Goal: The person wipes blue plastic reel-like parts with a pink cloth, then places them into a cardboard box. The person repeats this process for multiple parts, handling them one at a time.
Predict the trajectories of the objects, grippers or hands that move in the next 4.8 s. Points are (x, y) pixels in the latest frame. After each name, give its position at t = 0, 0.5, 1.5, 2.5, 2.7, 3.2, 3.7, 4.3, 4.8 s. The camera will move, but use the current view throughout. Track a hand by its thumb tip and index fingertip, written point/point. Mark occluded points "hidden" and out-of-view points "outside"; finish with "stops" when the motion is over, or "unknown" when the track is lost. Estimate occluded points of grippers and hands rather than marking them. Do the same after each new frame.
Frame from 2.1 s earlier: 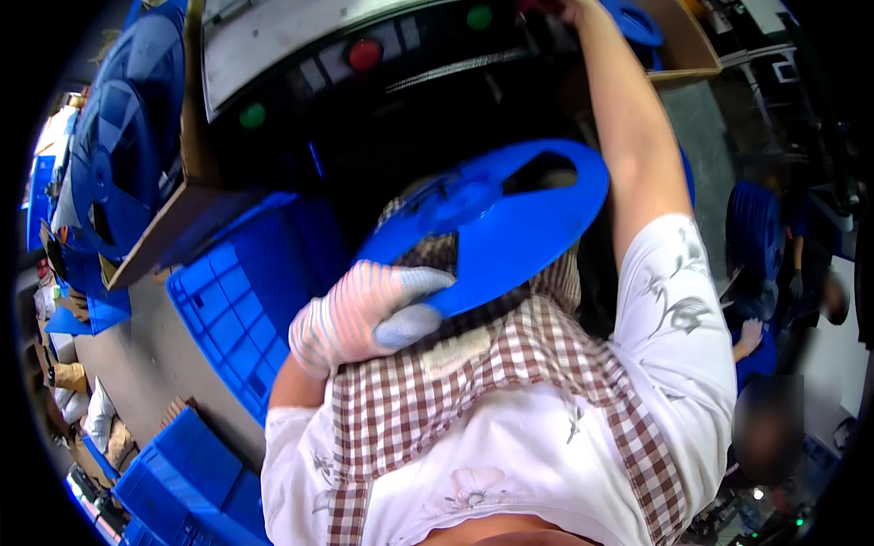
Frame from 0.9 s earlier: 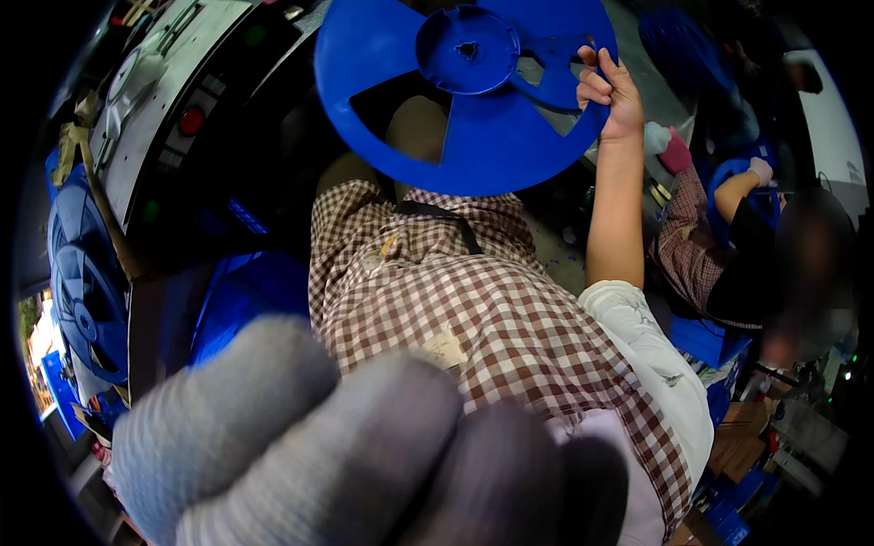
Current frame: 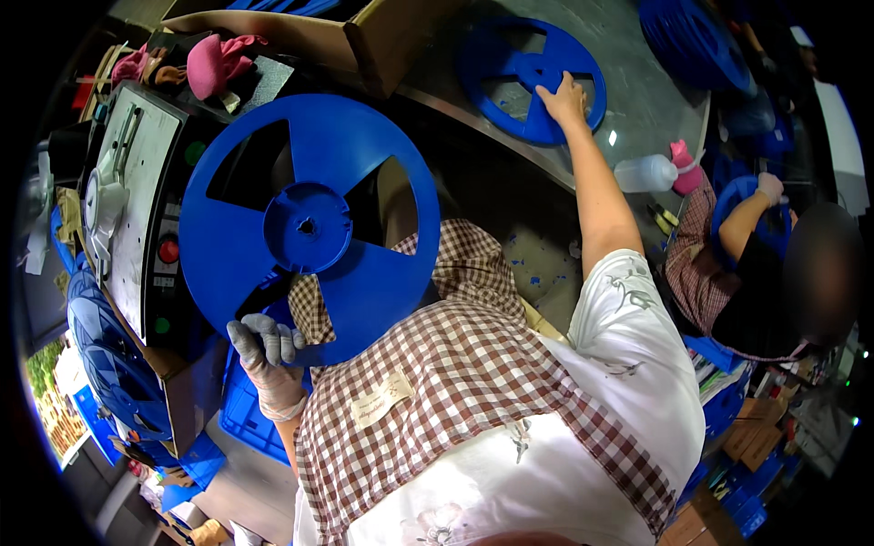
blue plastic reel half: (307, 228) (340, 203) (347, 153) (226, 235) (224, 236) (199, 315) hidden hidden hidden
blue plastic reel half: (533, 75) (586, 84) (432, 131) (258, 180) (240, 193) (245, 216) (230, 240) (199, 255) (198, 265)
left hand: (230, 327)/(267, 327) (298, 310)/(318, 313) (394, 276)/(397, 252) (275, 202)/(285, 160) (266, 205)/(271, 168) (249, 247)/(252, 196) unknown
right hand: (538, 87)/(566, 72) (608, 113)/(564, 95) (459, 110)/(376, 141) (285, 242)/(269, 161) (266, 259)/(253, 173) (304, 191)/(249, 199) (267, 257)/(250, 186) (241, 253)/(228, 179) (250, 243)/(229, 186)

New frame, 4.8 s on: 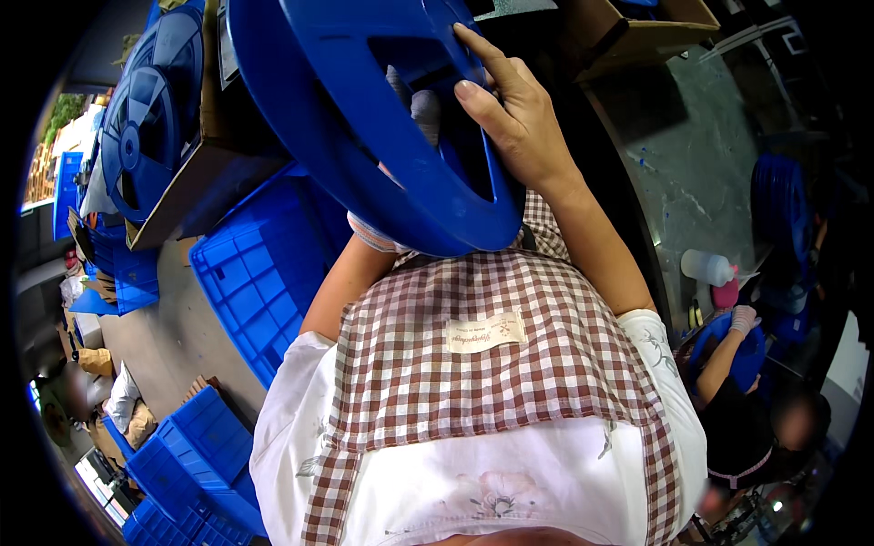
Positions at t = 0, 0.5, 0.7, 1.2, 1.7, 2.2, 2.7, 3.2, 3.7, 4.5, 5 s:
blue plastic reel half: hidden (307, 2) outside outside hidden hidden hidden outside hidden (336, 282) (341, 285)
blue plastic reel half: (434, 52) outside outside hidden hidden hidden hidden hidden hidden (343, 279) (351, 280)
right hand: (461, 92)/(464, 36) (401, 20)/outside outside unknown

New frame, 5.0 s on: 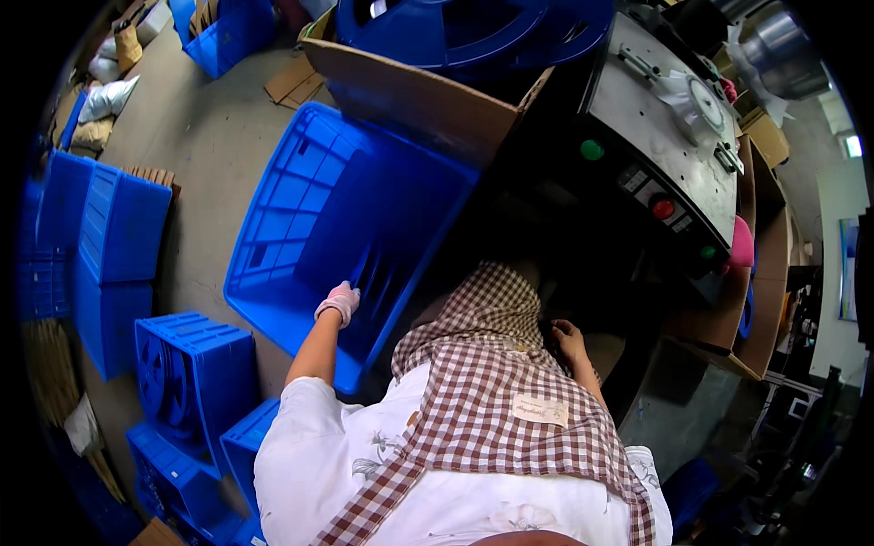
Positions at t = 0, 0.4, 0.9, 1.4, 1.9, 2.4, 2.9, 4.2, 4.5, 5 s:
blue plastic reel half: (430, 11) (430, 11) outside (594, 53) (574, 207) (670, 297) (676, 333) (637, 262) (656, 265) (720, 310)
blue plastic reel half: (546, 20) (546, 20) (546, 20) (644, 104) (631, 257) (675, 324) (668, 358) (674, 289) (707, 304) (763, 358)
left hand: (355, 290)/(348, 288) (399, 45)/(370, 7) (420, 18)/outside (528, 101)/outside (512, 267)/(516, 206) (641, 356)/(656, 250) (614, 353)/(683, 315) (657, 282)/(654, 229) (656, 283)/(652, 230) (712, 360)/(699, 281)
right hand: (551, 329)/(550, 324) (555, 319)/(551, 311) (571, 105)/(557, 91) (716, 182)/(708, 153) (698, 294)/(696, 274) (628, 341)/(630, 303) (659, 333)/(644, 297) (673, 300)/(690, 254) (678, 304)/(694, 257) (720, 357)/(720, 319)

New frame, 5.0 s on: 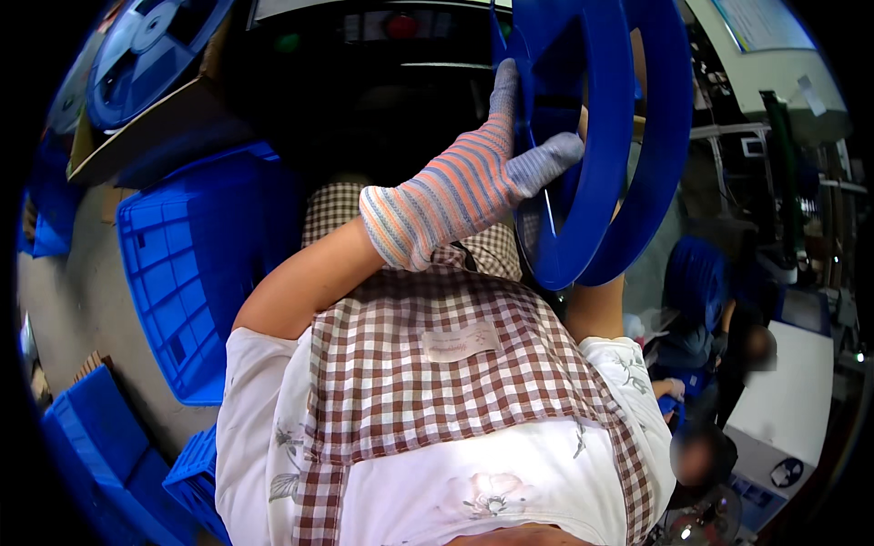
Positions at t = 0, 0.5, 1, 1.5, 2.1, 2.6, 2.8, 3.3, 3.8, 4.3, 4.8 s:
blue plastic reel half: (539, 89) (430, 87) outside outside outside outside outside outside outside outside (287, 172)
blue plastic reel half: (642, 116) (544, 63) outside outside outside outside outside outside outside outside (297, 160)
left hand: (567, 150)/(511, 75) (558, 174)/(547, 93) outside outside (308, 33)/outside outside outside outside outside outside unknown
right hand: (582, 140)/(567, 99) (566, 143)/(577, 69) outside outside (557, 40)/(584, 30) unknown

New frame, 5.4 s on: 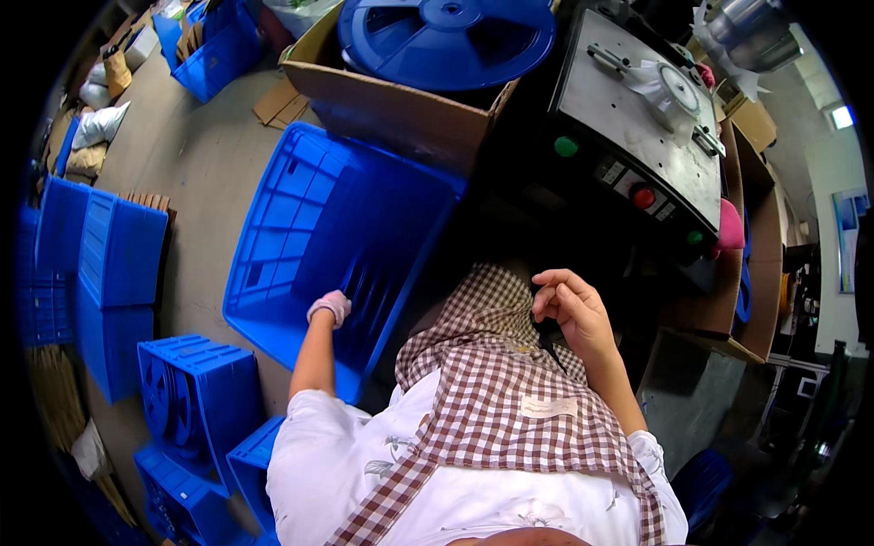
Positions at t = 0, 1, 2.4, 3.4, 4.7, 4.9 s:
blue plastic reel half: (351, 300) (342, 357) hidden hidden hidden hidden
blue plastic reel half: (363, 306) (360, 363) hidden hidden hidden hidden
blue plastic reel half: (449, 11) outside (468, 114) (666, 303) (578, 265) (589, 259)
blue plastic reel half: hidden outside (702, 274) (684, 337) (633, 274) (652, 284)
left hand: (347, 309)/(341, 309) outside (495, 231)/(522, 135) (645, 373)/(679, 277) (638, 303)/(624, 240) (631, 309)/(625, 234)
right hand: (562, 283)/(537, 280) (602, 329)/(584, 313) (779, 357)/(775, 340) (702, 392)/(673, 316) (676, 324)/(691, 261) (683, 329)/(702, 263)

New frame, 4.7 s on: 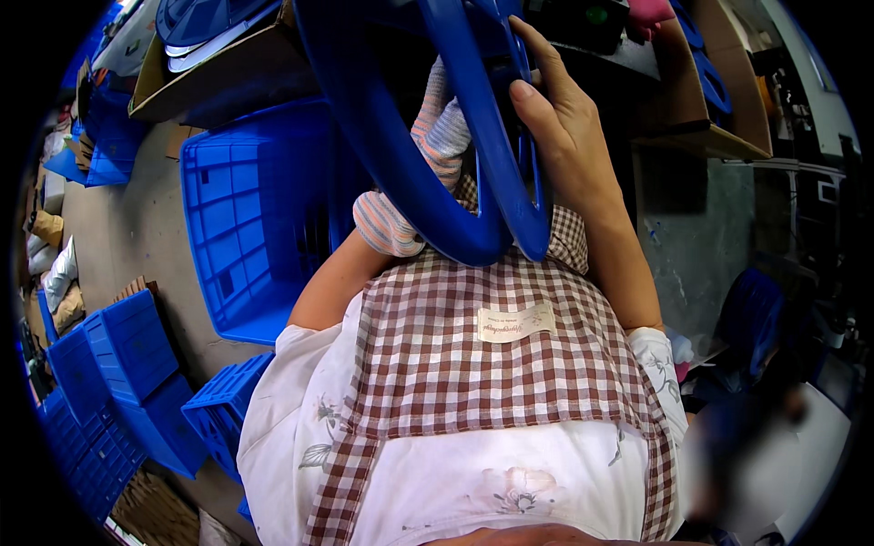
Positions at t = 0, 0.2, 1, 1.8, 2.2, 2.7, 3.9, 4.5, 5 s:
blue plastic reel half: (396, 96) (396, 85) (412, 86) outside outside outside outside stops
blue plastic reel half: (498, 82) (518, 80) (522, 75) outside outside outside outside outside outside
left hand: (470, 94)/(449, 53) (465, 104)/(435, 46) (469, 93)/(434, 35) (402, 22)/(420, 2) outside outside outside outside outside
right hand: (514, 89)/(518, 28) (527, 90)/(524, 21) (508, 93)/(510, 25) (543, 12)/outside outside outside (504, 185)/(504, 172) (497, 196)/(497, 188) (499, 195)/(497, 185)

